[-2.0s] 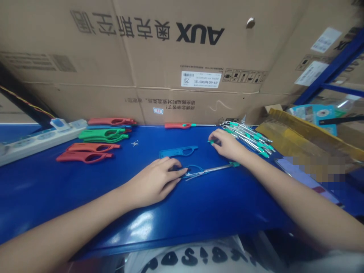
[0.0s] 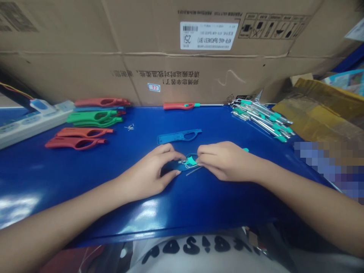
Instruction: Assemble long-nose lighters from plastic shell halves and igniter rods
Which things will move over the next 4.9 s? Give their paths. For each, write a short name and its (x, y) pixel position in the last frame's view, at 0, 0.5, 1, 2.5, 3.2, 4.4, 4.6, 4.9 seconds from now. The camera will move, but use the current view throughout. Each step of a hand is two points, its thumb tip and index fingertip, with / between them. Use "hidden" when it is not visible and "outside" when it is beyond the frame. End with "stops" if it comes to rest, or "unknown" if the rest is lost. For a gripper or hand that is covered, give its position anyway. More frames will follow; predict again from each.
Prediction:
metal igniter rod with green collar: hidden hidden (205, 161) (227, 151) (227, 151) hidden hidden hidden
small clear gas tank: hidden hidden hidden hidden (218, 121) (176, 153) (177, 153) (179, 157)
left hand: (180, 169)/(188, 161) (186, 171)/(192, 155) (187, 164)/(190, 158) (176, 168)/(182, 156) (182, 163)/(185, 149) (185, 155)/(188, 153) (186, 157)/(186, 154) (186, 158)/(189, 157)
right hand: (203, 162)/(204, 167) (198, 166)/(198, 169) (202, 170)/(199, 164) (229, 123)/(229, 119) (222, 128)/(226, 128) (199, 160)/(201, 159) (198, 160)/(202, 157) (195, 162)/(197, 160)

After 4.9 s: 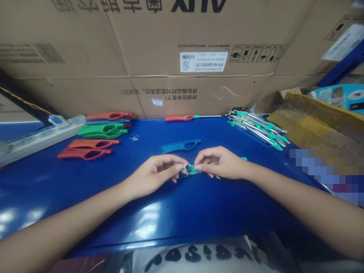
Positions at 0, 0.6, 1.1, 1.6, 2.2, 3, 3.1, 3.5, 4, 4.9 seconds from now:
right hand: (194, 170)/(197, 169) (194, 172)/(190, 173) (193, 169)/(192, 171) (193, 168)/(192, 170) (191, 169)/(192, 173) (190, 169)/(195, 169) stops

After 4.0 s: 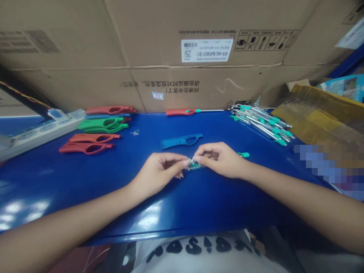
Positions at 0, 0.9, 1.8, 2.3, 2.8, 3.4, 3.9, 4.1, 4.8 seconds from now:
small clear gas tank: (183, 163) (183, 163) (173, 168) (174, 167) (175, 167) (175, 168) (175, 167) (175, 167) hidden
left hand: (190, 164)/(192, 162) (189, 163)/(191, 162) (179, 170)/(181, 167) (179, 170)/(181, 169) (179, 168)/(181, 168) (175, 169)/(175, 169) (176, 169)/(176, 169) (174, 170)/(176, 169) (182, 172)/(192, 169)
right hand: (193, 161)/(195, 163) (194, 160)/(195, 162) (195, 156)/(193, 159) (195, 156)/(193, 160) (195, 160)/(192, 162) (195, 161)/(192, 163) (196, 165)/(186, 163) (199, 167)/(190, 164) (200, 166)/(197, 167)

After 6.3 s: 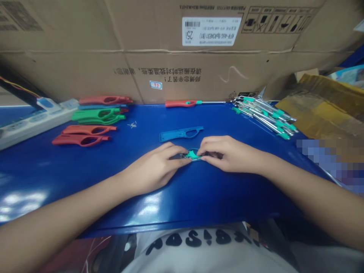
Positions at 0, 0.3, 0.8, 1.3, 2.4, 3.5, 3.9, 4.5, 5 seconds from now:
blue lighter shell half (cover): (181, 133) (181, 133) (179, 134) (193, 129) (186, 153) (186, 152) (187, 150) (185, 149) (183, 157)
green plastic trigger: (192, 155) (192, 155) (193, 154) (194, 152) (194, 152) (194, 151) (195, 150) (197, 149) hidden
metal igniter rod with green collar: hidden hidden (213, 155) (221, 153) hidden hidden hidden (242, 138) (245, 146)
left hand: (181, 164)/(194, 161) (180, 165)/(194, 161) (181, 164)/(195, 161) (181, 162)/(195, 157) (178, 163)/(184, 153) (177, 160)/(182, 148) (179, 158)/(181, 150) (181, 159)/(183, 144) (185, 169)/(184, 156)
right hand: (203, 158)/(199, 161) (204, 156)/(201, 160) (204, 142)/(194, 141) (207, 133)/(209, 134) (197, 160)/(192, 148) (198, 158)/(195, 148) (199, 157)/(198, 151) (204, 143)/(207, 146) (202, 160)/(192, 156)

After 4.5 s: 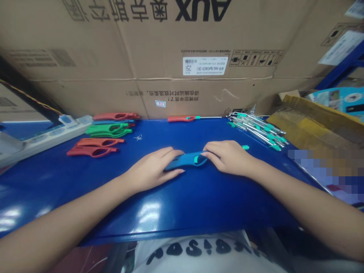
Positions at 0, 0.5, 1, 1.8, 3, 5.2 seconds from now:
blue lighter shell half (cover): (185, 159) (184, 166) (185, 168) (188, 159) (181, 160) (188, 156)
green plastic trigger: (196, 159) hidden hidden hidden (186, 160) (197, 156)
metal igniter rod with green collar: (236, 149) (238, 157) (242, 158) hidden (226, 147) (228, 151)
left hand: (182, 169)/(184, 155) (185, 178)/(185, 166) (185, 176)/(186, 168) (181, 168)/(184, 159) (182, 168)/(178, 172) (176, 162)/(179, 154)
right hand: (202, 154)/(206, 157) (201, 169)/(192, 165) (199, 169)/(194, 165) (202, 159)/(202, 156) (202, 159)/(199, 156) (272, 129)/(272, 126)

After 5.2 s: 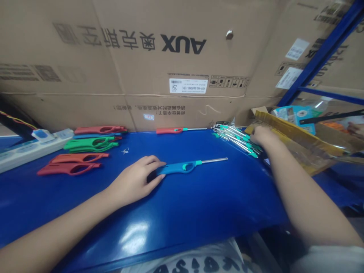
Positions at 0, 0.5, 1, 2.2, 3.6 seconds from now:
blue lighter shell half (inner side with wiring): (176, 171) (175, 171) (178, 173) (184, 177) (186, 175)
blue lighter shell half (cover): (176, 168) (175, 167) (178, 170) (184, 173) (186, 171)
green plastic trigger: (185, 167) (184, 166) (187, 169) (193, 172) (195, 171)
metal igniter rod with green collar: (212, 161) (211, 160) (213, 161) (207, 167) (209, 166)
black and yellow screwdriver: hidden hidden hidden (164, 137) (192, 150)
tiny silver screw: hidden hidden hidden (139, 148) (169, 173)
left hand: (164, 175)/(167, 166) (163, 175)/(167, 166) (166, 177)/(170, 167) (171, 184)/(178, 170) (172, 179)/(175, 179)

